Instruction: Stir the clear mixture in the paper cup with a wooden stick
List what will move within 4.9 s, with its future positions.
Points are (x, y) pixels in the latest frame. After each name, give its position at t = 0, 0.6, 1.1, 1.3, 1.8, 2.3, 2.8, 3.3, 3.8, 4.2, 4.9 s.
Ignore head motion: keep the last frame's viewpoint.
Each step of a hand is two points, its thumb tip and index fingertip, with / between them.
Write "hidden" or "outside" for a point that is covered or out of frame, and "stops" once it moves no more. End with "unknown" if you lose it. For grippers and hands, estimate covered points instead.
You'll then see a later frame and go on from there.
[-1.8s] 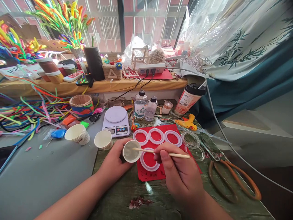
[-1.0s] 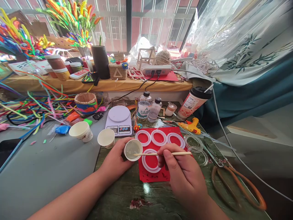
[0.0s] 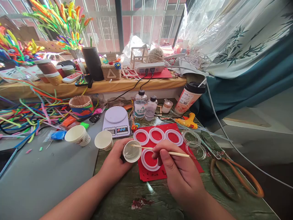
wooden stirring stick: (161, 151) (161, 150) (161, 152) (158, 154) (162, 151) (162, 149) (158, 155) (162, 151) (160, 150) (164, 149) (167, 151)

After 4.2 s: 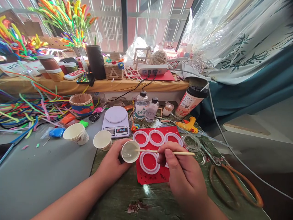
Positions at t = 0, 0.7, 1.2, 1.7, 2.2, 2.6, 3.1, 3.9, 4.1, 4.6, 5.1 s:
wooden stirring stick: (164, 152) (167, 155) (166, 155) (163, 154) (159, 157) (158, 156) (161, 157) (158, 154) (158, 155) (162, 155) (158, 155)
right hand: (165, 150)/(154, 155) (165, 152)/(155, 155) (165, 153)/(156, 156) (163, 153)/(154, 157) (162, 154)/(153, 159) (161, 151)/(153, 158) (162, 153)/(153, 157) (161, 150)/(153, 157) (161, 152)/(152, 158) stops

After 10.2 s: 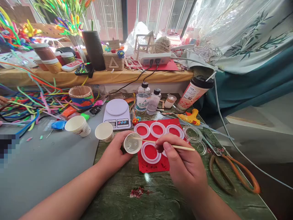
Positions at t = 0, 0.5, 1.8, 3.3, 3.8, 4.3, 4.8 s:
wooden stirring stick: (163, 144) (163, 145) (163, 145) (163, 151) (164, 146) stops
right hand: (164, 143)/(155, 148) (163, 142)/(155, 148) (164, 143)/(154, 147) (162, 149)/(154, 154) (162, 146)/(154, 149) stops

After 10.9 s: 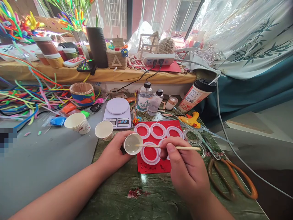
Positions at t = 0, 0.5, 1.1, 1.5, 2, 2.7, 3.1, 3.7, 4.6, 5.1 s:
wooden stirring stick: (168, 147) (164, 148) (168, 147) (169, 147) (164, 150) (169, 146) (168, 147) (169, 146) (162, 151) (163, 151)

